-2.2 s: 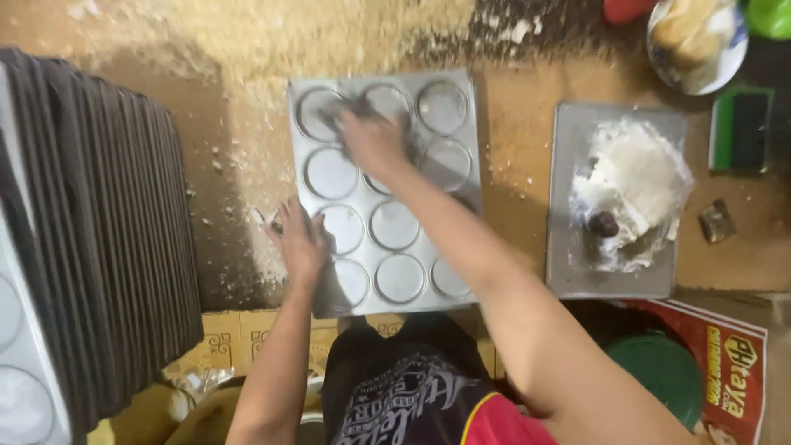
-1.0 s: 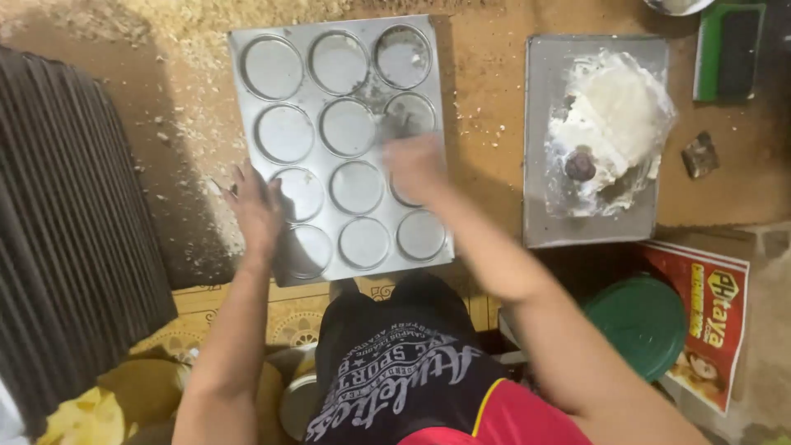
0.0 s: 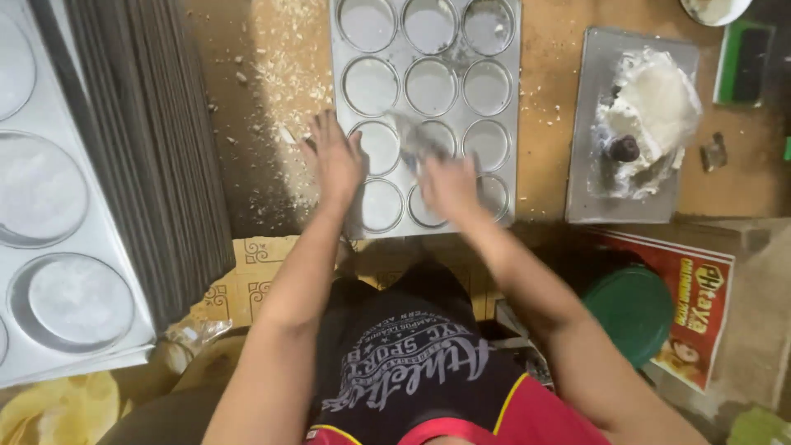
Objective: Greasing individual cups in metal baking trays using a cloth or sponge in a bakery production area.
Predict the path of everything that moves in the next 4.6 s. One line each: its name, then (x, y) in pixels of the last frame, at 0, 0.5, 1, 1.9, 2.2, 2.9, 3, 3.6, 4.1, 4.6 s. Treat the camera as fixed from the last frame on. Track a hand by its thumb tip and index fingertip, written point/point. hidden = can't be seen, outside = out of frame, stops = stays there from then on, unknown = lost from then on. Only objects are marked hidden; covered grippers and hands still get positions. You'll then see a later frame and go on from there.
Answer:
frayed multicolored cloth: (418, 140) (419, 145) (383, 169) (383, 173) (367, 177) (342, 247) (377, 260) (429, 171) (453, 159) (493, 188)
right hand: (416, 187)/(417, 181) (418, 163)/(420, 158) (393, 199)/(385, 200) (396, 202)/(387, 194) (379, 204)/(370, 196) (365, 253)/(358, 255) (403, 264)/(391, 264) (445, 190)/(439, 184) (461, 188)/(457, 187) (497, 193)/(502, 190)

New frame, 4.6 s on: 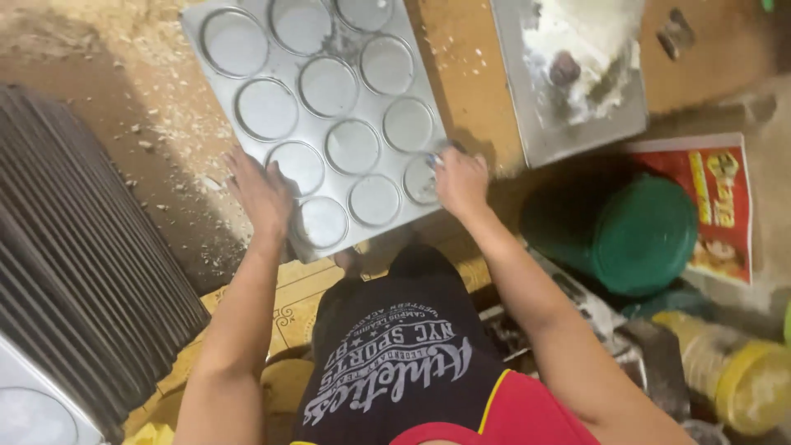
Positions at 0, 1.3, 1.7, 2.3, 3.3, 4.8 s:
metal twelve-cup tray with dark stain: (336, 117) (333, 121) (91, 197) hidden (344, 112) (339, 112)
frayed multicolored cloth: (439, 158) (325, 136) (495, 121) (474, 112) stops
dark round greasing sponge: (564, 69) (564, 69) (564, 69) (570, 67) (442, 183) outside
left hand: (273, 163)/(238, 145) (262, 169)/(240, 163) (38, 206)/outside unknown
right hand: (437, 166)/(442, 161) (326, 146)/(327, 130) (504, 119)/(508, 113) (563, 70)/(583, 46) (446, 188)/(446, 178) outside

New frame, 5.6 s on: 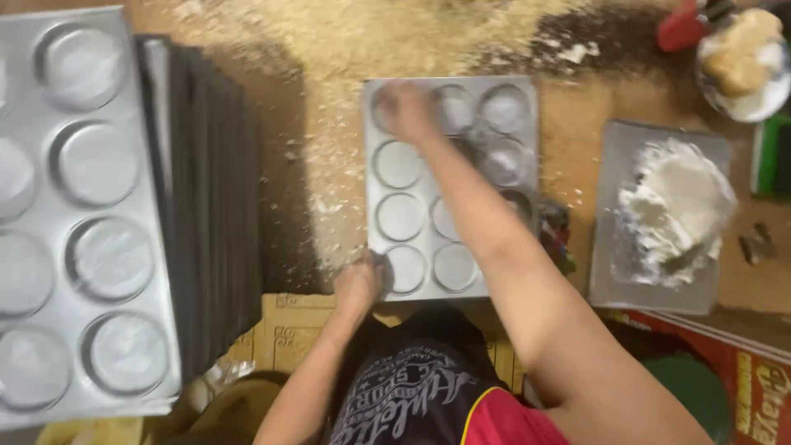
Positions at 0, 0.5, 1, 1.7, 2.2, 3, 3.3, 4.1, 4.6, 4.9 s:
frayed multicolored cloth: (555, 235) (555, 235) (555, 235) (555, 235) (555, 235) (555, 235) (555, 235) (555, 235) (555, 235) (552, 218)
dark round greasing sponge: (389, 104) (677, 214) (574, 178) (395, 164) (420, 227) (680, 230) (630, 217) (404, 268) (673, 233) (656, 246)
left hand: (376, 269)/(368, 255) (374, 270)/(360, 255) (380, 277)/(367, 257) (376, 280)/(373, 263) (381, 275)/(373, 256) (385, 273)/(373, 257) (386, 274)/(377, 256) (377, 274)/(372, 256) (369, 256)/(354, 237) (363, 217)/(343, 208)
right hand: (389, 109)/(385, 102) (654, 210)/(662, 207) (569, 184)/(578, 170) (393, 171)/(394, 154) (420, 236)/(416, 220) (657, 232)/(669, 217) (621, 221)/(627, 213) (401, 279)/(398, 262) (656, 236)/(674, 232) (555, 233)/(564, 223)

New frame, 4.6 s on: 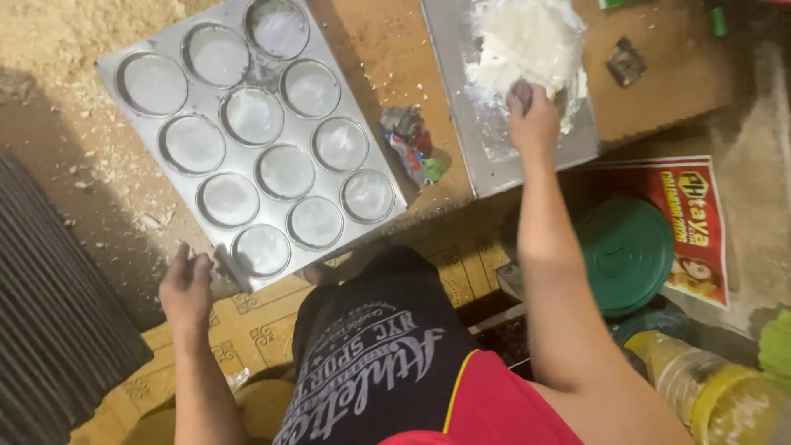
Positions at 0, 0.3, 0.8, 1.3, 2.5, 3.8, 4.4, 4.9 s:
metal twelve-cup tray with dark stain: (262, 142) (262, 142) (262, 142) (262, 142) (181, 190) outside stops
metal twelve-cup tray: hidden hidden hidden hidden hidden (245, 153) (260, 153) (261, 152)
frayed multicolored cloth: (412, 146) (398, 130) (292, 49) (86, 86) (359, 165) (366, 184) (358, 71) (308, 108)
dark round greasing sponge: (522, 94) (510, 118) stops
left hand: (205, 259)/(182, 246) (182, 221)/(160, 220) (199, 189)/(177, 185) (184, 193)/(160, 185) (140, 240)/(115, 223) unknown
right hand: (506, 104)/(523, 92) (409, 145)/(413, 131) (321, 50)/(324, 51) (113, 110)/(120, 111) (363, 152)/(373, 163) (369, 182)/(374, 176) (373, 75)/(372, 65) (307, 137)/(306, 131)

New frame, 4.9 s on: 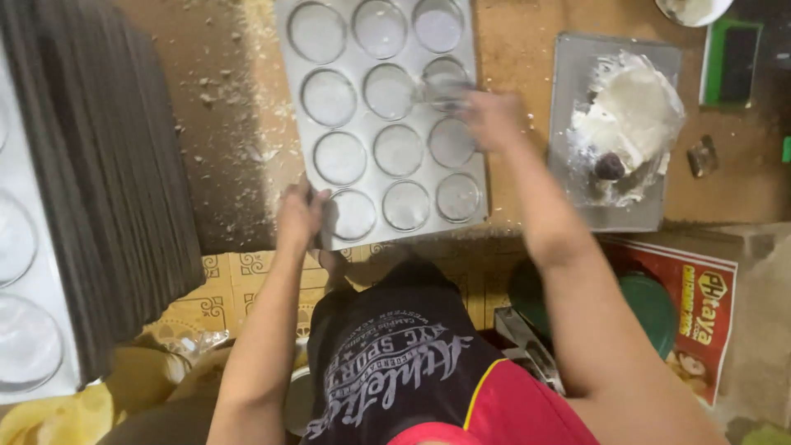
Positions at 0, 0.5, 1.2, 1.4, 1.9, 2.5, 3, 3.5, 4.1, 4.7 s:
frayed multicolored cloth: (450, 95) (299, 116) (344, 131) (368, 144) (356, 179) (357, 182) (470, 165) (424, 146) (426, 74) (434, 124)
left hand: (330, 194)/(309, 177) (325, 192)/(306, 173) (325, 191)/(311, 178) (321, 198)/(306, 176) (320, 196)/(312, 175) (330, 165)/(317, 157) (326, 163)/(310, 145) (321, 154)/(296, 133) (325, 153)/(303, 135) (327, 149)/(302, 127)
right hand: (436, 121)/(435, 115) (304, 138)/(302, 134) (350, 145)/(350, 145) (374, 164)/(372, 154) (356, 201)/(355, 191) (355, 208)/(352, 203) (479, 181)/(479, 180) (413, 159)/(418, 153) (415, 87)/(414, 76) (426, 137)/(428, 133)

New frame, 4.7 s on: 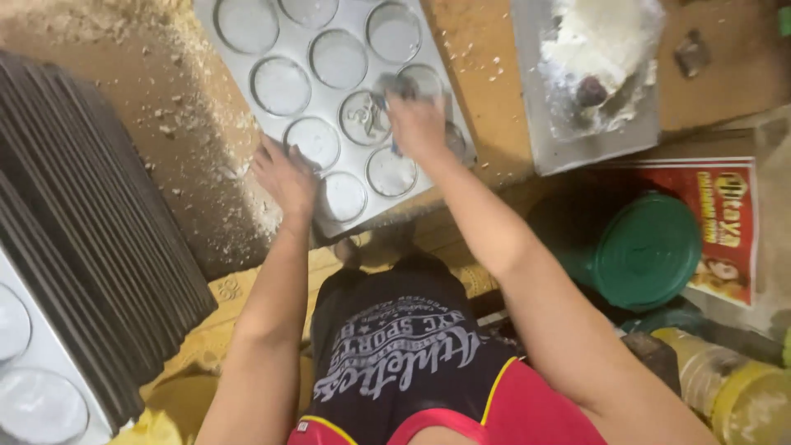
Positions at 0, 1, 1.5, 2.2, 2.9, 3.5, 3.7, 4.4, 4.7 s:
frayed multicolored cloth: (393, 96) (396, 97) (394, 126) (396, 8) (232, 63) (301, 63) (299, 77) (213, 12) outside
left hand: (295, 148)/(264, 132) (286, 155)/(259, 135) (286, 155)/(257, 136) (282, 155)/(254, 138) stops
right hand: (388, 113)/(389, 107) (403, 107)/(400, 106) (399, 138)/(391, 137) (397, 27)/(403, 20) (234, 90)/(214, 72) (327, 92)/(312, 83) (305, 82)/(308, 95) (234, 34)/(199, 10) (358, 4)/outside

